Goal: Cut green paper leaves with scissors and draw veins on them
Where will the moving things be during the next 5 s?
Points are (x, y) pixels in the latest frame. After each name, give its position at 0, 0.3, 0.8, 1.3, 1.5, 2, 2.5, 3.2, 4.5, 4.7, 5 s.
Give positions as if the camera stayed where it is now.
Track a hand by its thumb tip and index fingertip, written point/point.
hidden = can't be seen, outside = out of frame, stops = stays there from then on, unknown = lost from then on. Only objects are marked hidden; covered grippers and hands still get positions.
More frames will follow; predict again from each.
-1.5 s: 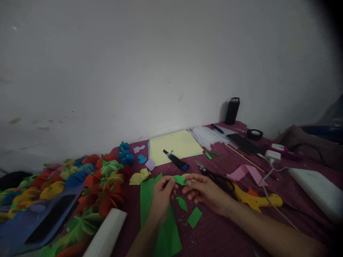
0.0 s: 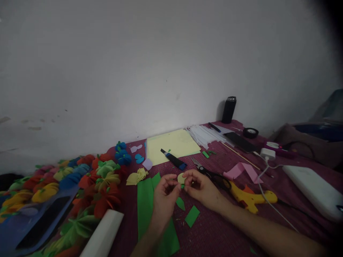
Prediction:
left hand: (182, 185)/(176, 178) (182, 184)/(181, 187) (182, 184)/(179, 190) (183, 184)/(180, 191) (182, 184)/(179, 191) (183, 186)/(182, 191) (183, 186)/(183, 192) (184, 188)/(180, 176) (182, 187)/(182, 183) stops
right hand: (184, 189)/(183, 179) (184, 183)/(185, 175) (184, 182)/(185, 174) (185, 180)/(185, 174) (184, 182)/(183, 184) (183, 188)/(184, 190) (184, 188)/(185, 190) (184, 189)/(187, 192) (184, 192)/(186, 195) stops

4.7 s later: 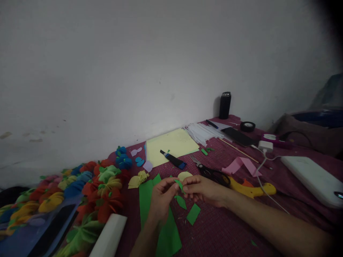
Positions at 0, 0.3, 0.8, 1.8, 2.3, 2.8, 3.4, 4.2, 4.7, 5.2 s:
green paper leaf: (180, 184) (180, 186) (179, 185) (182, 192) (180, 191) (184, 174) (184, 179) (184, 200) stops
small green paper piece: (193, 214) (193, 214) (193, 214) (193, 214) (193, 214) (193, 214) (193, 214) (193, 214) (192, 218) (188, 187)
green paper leaf: (170, 179) (170, 179) (170, 179) (170, 179) (170, 179) (170, 179) (172, 179) (169, 182) (169, 187) (167, 186)
left hand: (178, 185)/(179, 181) (178, 184)/(178, 183) (178, 185)/(178, 180) (181, 185)/(179, 190) (178, 183)/(178, 189) (166, 180)/(167, 176) (171, 183)/(173, 183) (170, 180)/(171, 185) (168, 181)/(167, 175) (184, 187)/(185, 183)
right hand: (182, 190)/(185, 193) (181, 190)/(184, 192) (181, 190)/(184, 193) (181, 191)/(185, 192) (181, 192)/(183, 190) (184, 173)/(187, 177) (188, 182)/(184, 184) (188, 187)/(187, 188) (200, 214)/(199, 214) (189, 190)/(193, 195)

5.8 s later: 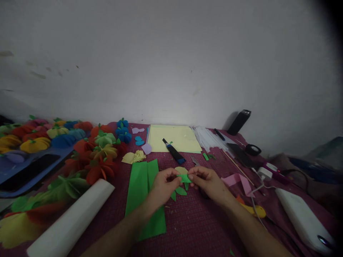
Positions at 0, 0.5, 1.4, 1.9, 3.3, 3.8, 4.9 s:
small green paper piece: (185, 178) (185, 177) (186, 184) (186, 182) (186, 187) (184, 179) (187, 189)
left hand: (182, 177)/(182, 180) (183, 177)/(183, 176) (186, 177)/(184, 182) (185, 178)/(183, 190) (187, 181)/(186, 192) (182, 175)/(183, 187) (186, 194)/(185, 199)
right hand: (187, 176)/(187, 177) (190, 175)/(187, 174) (190, 180)/(186, 183) (192, 177)/(191, 186) (186, 181)/(187, 188) (197, 167)/(198, 172) (188, 186)/(190, 189)

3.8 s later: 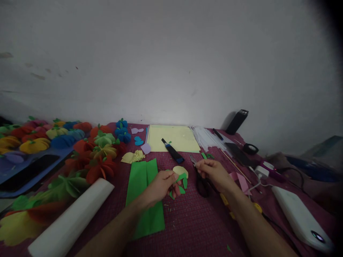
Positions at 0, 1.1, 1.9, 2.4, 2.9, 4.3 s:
black-handled scissors: (200, 178) (200, 178) (200, 178) (200, 175) (204, 170) (181, 181)
small green paper piece: (182, 178) (185, 188) (177, 176) (170, 170) (169, 169) (164, 168)
left hand: (180, 174)/(181, 185) (184, 192)/(184, 197) (178, 172)/(177, 175) (173, 165)/(171, 168) (171, 164)/(169, 166) (164, 159)/(163, 163)
right hand: (195, 166)/(196, 171) (186, 184)/(188, 187) (196, 170)/(197, 166) (204, 184)/(205, 172) (207, 176)/(207, 172) (189, 195)/(178, 183)

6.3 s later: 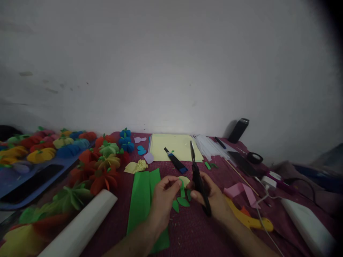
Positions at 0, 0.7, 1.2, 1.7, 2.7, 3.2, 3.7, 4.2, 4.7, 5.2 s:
black-handled scissors: (197, 178) (192, 182) (193, 183) (196, 182) (183, 196) (183, 194) (187, 193) (191, 195) (193, 196) (196, 197)
small green paper piece: (182, 188) (184, 186) (184, 186) (184, 188) (163, 172) (163, 172) (162, 171) (166, 172) stops
left hand: (183, 181)/(181, 184) (182, 182)/(181, 184) (191, 189)/(185, 196) (191, 193)/(187, 195) (169, 172)/(166, 176) (170, 172)/(166, 176) (169, 170)/(166, 177) (173, 173)/(170, 181) (172, 176)/(170, 182) (173, 177)/(171, 185)
right hand: (189, 192)/(192, 178) (185, 195)/(189, 180) (190, 194)/(190, 178) (191, 191)/(192, 177) (184, 211)/(175, 196) (184, 210)/(176, 197) (190, 209)/(181, 191) (194, 209)/(182, 195) (193, 209)/(183, 198) (197, 213)/(184, 195)

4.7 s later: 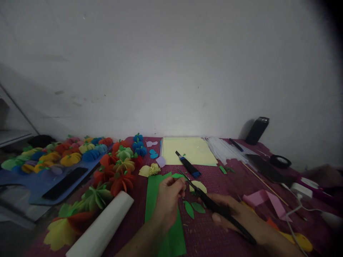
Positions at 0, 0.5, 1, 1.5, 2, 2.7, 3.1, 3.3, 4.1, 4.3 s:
black-handled scissors: (208, 201) (212, 203) (217, 204) (211, 197) (221, 191) (210, 193) (215, 183) (214, 185) (214, 186) (211, 189)
small green paper piece: (178, 176) (179, 177) (182, 179) (180, 176) (198, 191) (200, 194) (205, 196) (204, 196) (204, 192) (204, 196)
left hand: (186, 180)/(184, 186) (187, 181)/(185, 190) (189, 183)/(187, 190) (188, 178)/(185, 185) (203, 193)/(203, 200) (206, 200)/(208, 207) (210, 201)/(208, 198) (208, 197)/(203, 200) (192, 179)/(198, 186) (203, 190)/(201, 199)
right hand: (210, 215)/(198, 203) (214, 220)/(198, 200) (217, 220)/(202, 201) (211, 210)/(202, 199) (211, 199)/(214, 182) (207, 201)/(206, 186) (211, 201)/(209, 186) (209, 203)/(208, 187) (209, 201)/(207, 187) (208, 203)/(205, 189)

